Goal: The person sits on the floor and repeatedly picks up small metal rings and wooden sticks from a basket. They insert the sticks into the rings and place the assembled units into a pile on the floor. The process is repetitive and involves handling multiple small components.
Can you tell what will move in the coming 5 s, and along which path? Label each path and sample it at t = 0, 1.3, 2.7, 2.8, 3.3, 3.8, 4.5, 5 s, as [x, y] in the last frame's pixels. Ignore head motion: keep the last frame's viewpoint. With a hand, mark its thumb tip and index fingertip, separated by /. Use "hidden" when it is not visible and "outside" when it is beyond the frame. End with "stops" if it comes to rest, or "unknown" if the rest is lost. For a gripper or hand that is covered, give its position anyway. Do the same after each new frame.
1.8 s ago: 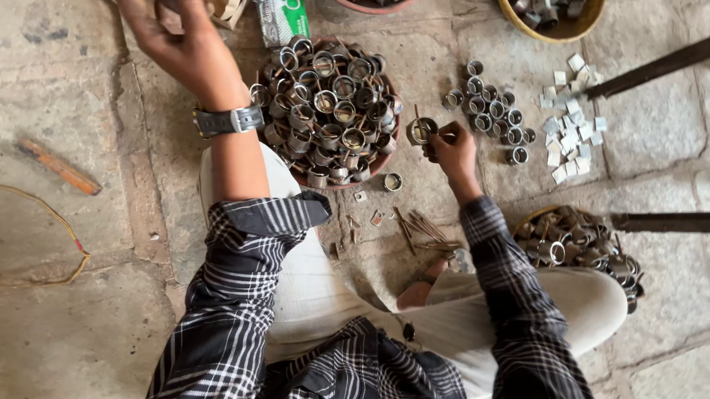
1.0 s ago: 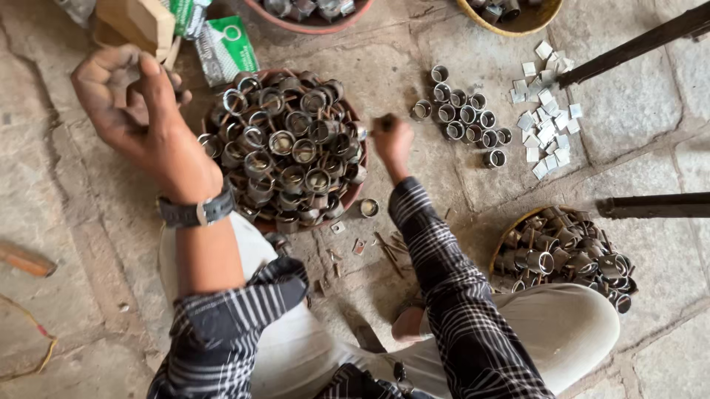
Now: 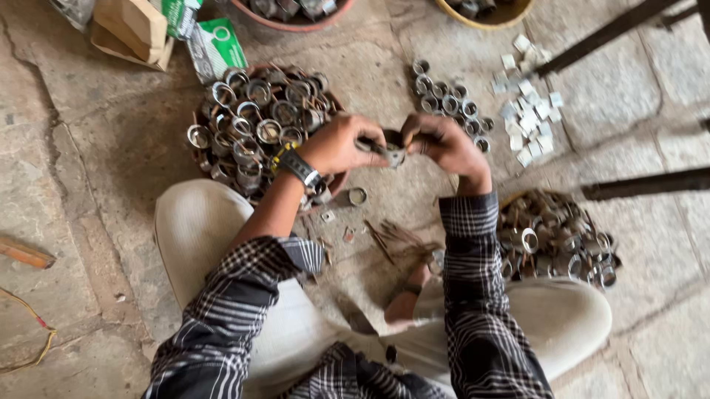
large metal ring: [388, 149] [380, 118] [408, 146] [414, 154] [421, 168] [423, 168] [380, 181] [254, 105]
small metal ring: [395, 141] [381, 117] [410, 145] [417, 153] [424, 168] [425, 168] [380, 180] [252, 105]
thin brown stick: hidden [407, 186] [420, 197] [425, 202] [421, 186] [417, 153] [375, 170] hidden
left hand: [385, 166]/[379, 151] [384, 141]/[374, 124] [408, 172]/[404, 159] [412, 178]/[409, 166] [416, 194]/[417, 182] [415, 186]/[415, 175] [37, 90]/outside [5, 121]/outside
right hand: [406, 148]/[402, 141] [411, 197]/[408, 189] [423, 215]/[424, 194] [425, 211]/[428, 193] [429, 205]/[431, 199] [429, 200]/[439, 190] [394, 185]/[395, 175] [265, 104]/[251, 87]

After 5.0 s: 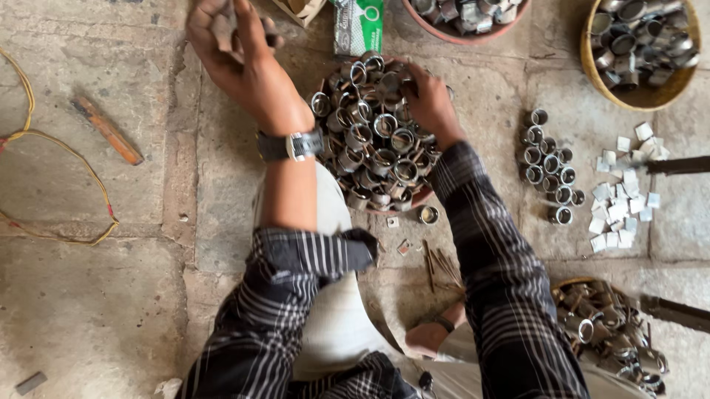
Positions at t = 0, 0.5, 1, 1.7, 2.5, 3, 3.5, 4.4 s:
large metal ring: [395, 81] [358, 65] hidden hidden hidden hidden hidden hidden
small metal ring: [395, 81] [358, 65] hidden hidden hidden hidden hidden hidden
small metal ring: [538, 116] [538, 116] [538, 116] [538, 116] [538, 116] [538, 116] [538, 116] [493, 160]
small metal ring: [534, 135] [534, 135] [534, 135] [534, 135] [534, 135] [534, 135] [534, 135] [491, 177]
small metal ring: [548, 145] [548, 145] [548, 145] [548, 145] [496, 162] [434, 201] [444, 198] [443, 192]
small metal ring: [565, 155] [565, 155] [565, 155] [542, 160] [506, 171] [447, 205] [456, 207] [459, 200]
small metal ring: [550, 164] [550, 164] [550, 164] [528, 167] hidden hidden [443, 221] [444, 213]
small metal ring: [534, 174] [534, 174] [534, 174] [510, 176] [481, 195] [423, 232] [431, 232] [428, 226]
small metal ring: [549, 184] [549, 184] [549, 184] hidden hidden hidden [447, 240] [446, 235]
small metal ring: [562, 195] [562, 195] [562, 195] [544, 200] [515, 207] [457, 240] [459, 240] [463, 241]
left hand: [238, 9]/[226, 2] outside outside [402, 54]/[390, 32] [464, 125]/[469, 101] [451, 168]/[454, 143] [472, 179]/[481, 166] [481, 173]/[485, 163]
right hand: [405, 84]/[403, 63] [371, 59]/[358, 51] [453, 109]/[456, 97] [513, 169]/[545, 154] [486, 193]/[506, 163] [432, 231]/[442, 202] [461, 243]/[462, 209] [535, 216]/[573, 206]

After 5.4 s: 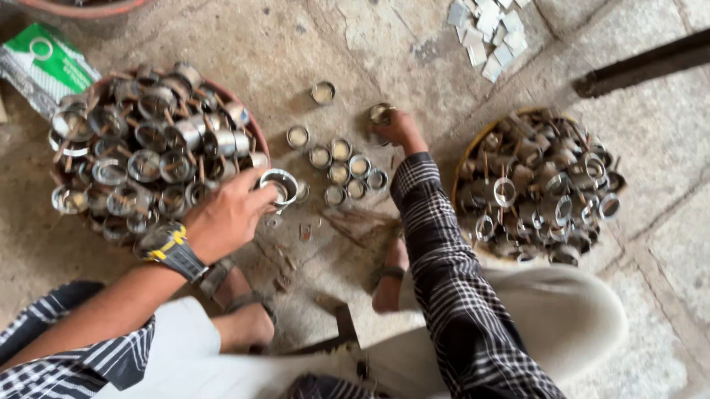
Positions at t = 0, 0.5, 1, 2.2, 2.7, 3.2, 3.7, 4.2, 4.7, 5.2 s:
large metal ring: [277, 188] [272, 219] [252, 210] hidden [247, 175] [287, 197] [296, 196] [290, 228] [296, 225] [192, 172]
thin brown stick: hidden hidden hidden [264, 234] [275, 242] [287, 231] [292, 224] [285, 222] hidden hidden
small metal ring: [277, 188] [269, 228] [245, 219] hidden [244, 183] [282, 209] [292, 207] [283, 241] [289, 236] [186, 178]
small metal ring: [382, 113] [360, 147] [360, 147] hidden hidden hidden hidden hidden hidden hidden
small metal ring: [380, 131] [359, 154] stops
left hand: [265, 206]/[276, 195] [279, 237]/[265, 212] [267, 231]/[252, 214] unknown
right hand: [374, 125]/[384, 115] [371, 173]/[371, 173] [375, 197]/[377, 194] [294, 261]/[284, 243] [306, 269]/[291, 244] [312, 254]/[304, 234] [313, 240]/[312, 230] [313, 244]/[315, 235] [311, 236]/[308, 224] [204, 168]/[203, 157]

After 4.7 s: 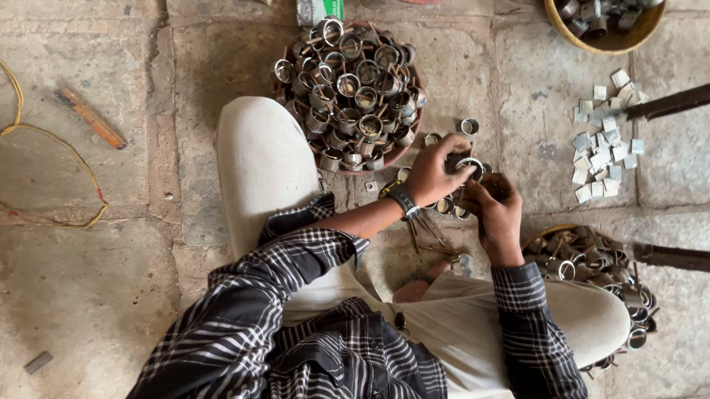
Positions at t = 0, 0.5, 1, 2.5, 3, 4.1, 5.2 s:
large metal ring: [468, 171] [395, 102] [353, 55] hidden hidden hidden hidden
large metal ring: hidden hidden hidden hidden [479, 128] [490, 109] [491, 108]
small metal ring: [468, 171] [395, 102] [353, 55] hidden hidden hidden hidden
small metal ring: hidden hidden hidden [499, 178] [488, 134] [492, 106] [493, 109]
left hand: [475, 167]/[468, 146] [495, 132]/[481, 97] [456, 79]/[443, 54] [469, 134]/[471, 118] [482, 142]/[477, 136] [488, 112]/[481, 108] [491, 134]/[484, 117]
right hand: [476, 183]/[478, 176] [408, 104]/[410, 99] [348, 62]/[350, 52] [496, 187]/[499, 184] [492, 165]/[499, 147] [461, 204]/[456, 201] [499, 185]/[498, 172]

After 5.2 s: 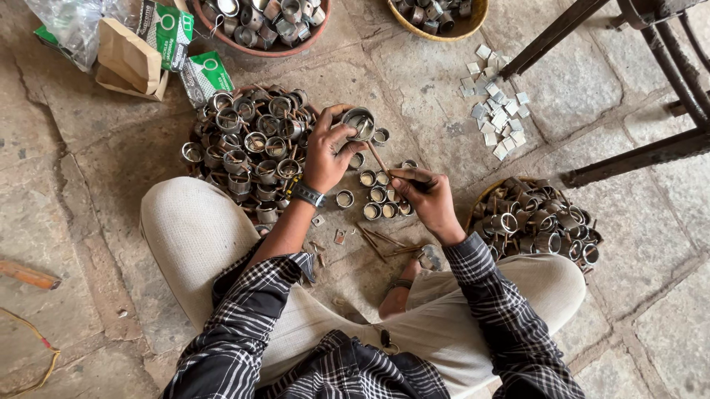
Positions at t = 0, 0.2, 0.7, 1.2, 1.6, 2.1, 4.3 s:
large metal ring: [357, 124] [355, 123] [373, 143] [378, 147] [382, 158] [385, 171] hidden
thin brown stick: [378, 160] [379, 156] [384, 164] [386, 170] [393, 173] hidden hidden
small metal ring: [358, 124] [357, 123] [373, 143] [378, 147] [382, 158] [385, 171] hidden
left hand: [369, 144]/[356, 133] [368, 144]/[355, 132] [382, 160]/[374, 149] [383, 170]/[379, 158] [383, 178]/[381, 169] [380, 180]/[381, 178] [246, 81]/[230, 64]
right hand: [395, 183]/[391, 172] [394, 181]/[391, 171] [394, 180]/[391, 171] [397, 179]/[395, 172] [402, 182]/[399, 180] [397, 191]/[397, 184] [407, 200]/[404, 193]

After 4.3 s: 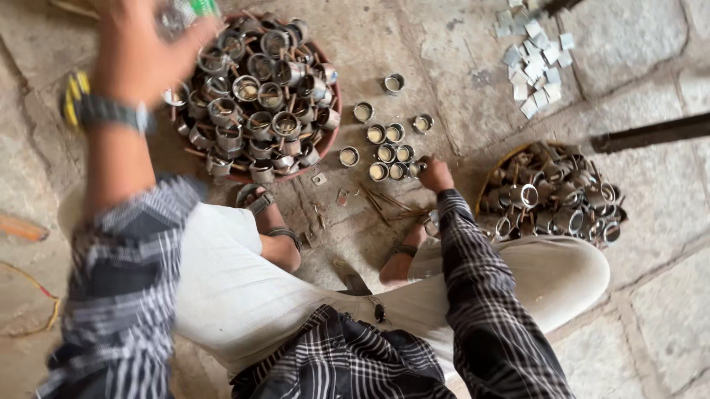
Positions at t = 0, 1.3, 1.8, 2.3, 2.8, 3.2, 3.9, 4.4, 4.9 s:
large metal ring: hidden [372, 116] [345, 72] [348, 58] [367, 77] [367, 78] [386, 106] stops
thin brown stick: hidden hidden hidden hidden [415, 114] [412, 121] [408, 141] [410, 140] [413, 145]
small metal ring: [416, 168] [391, 107] [347, 66] [350, 51] [370, 74] [370, 74] [385, 101] stops
left hand: [227, 34]/[203, 2] [362, 138]/[362, 127] [348, 83]/[347, 67] [350, 74]/[340, 65] [373, 104]/[359, 88] [375, 107]/[360, 94] [390, 136]/[380, 123] [390, 140]/[383, 126] [391, 144]/[383, 130]
right hand: [419, 166]/[417, 157] [397, 133]/[390, 117] [392, 194]/[395, 188] [407, 135]/[406, 110] [449, 133]/[455, 136] [440, 143]/[446, 147] [417, 155]/[428, 165] [421, 157]/[431, 168] [420, 158]/[434, 167]

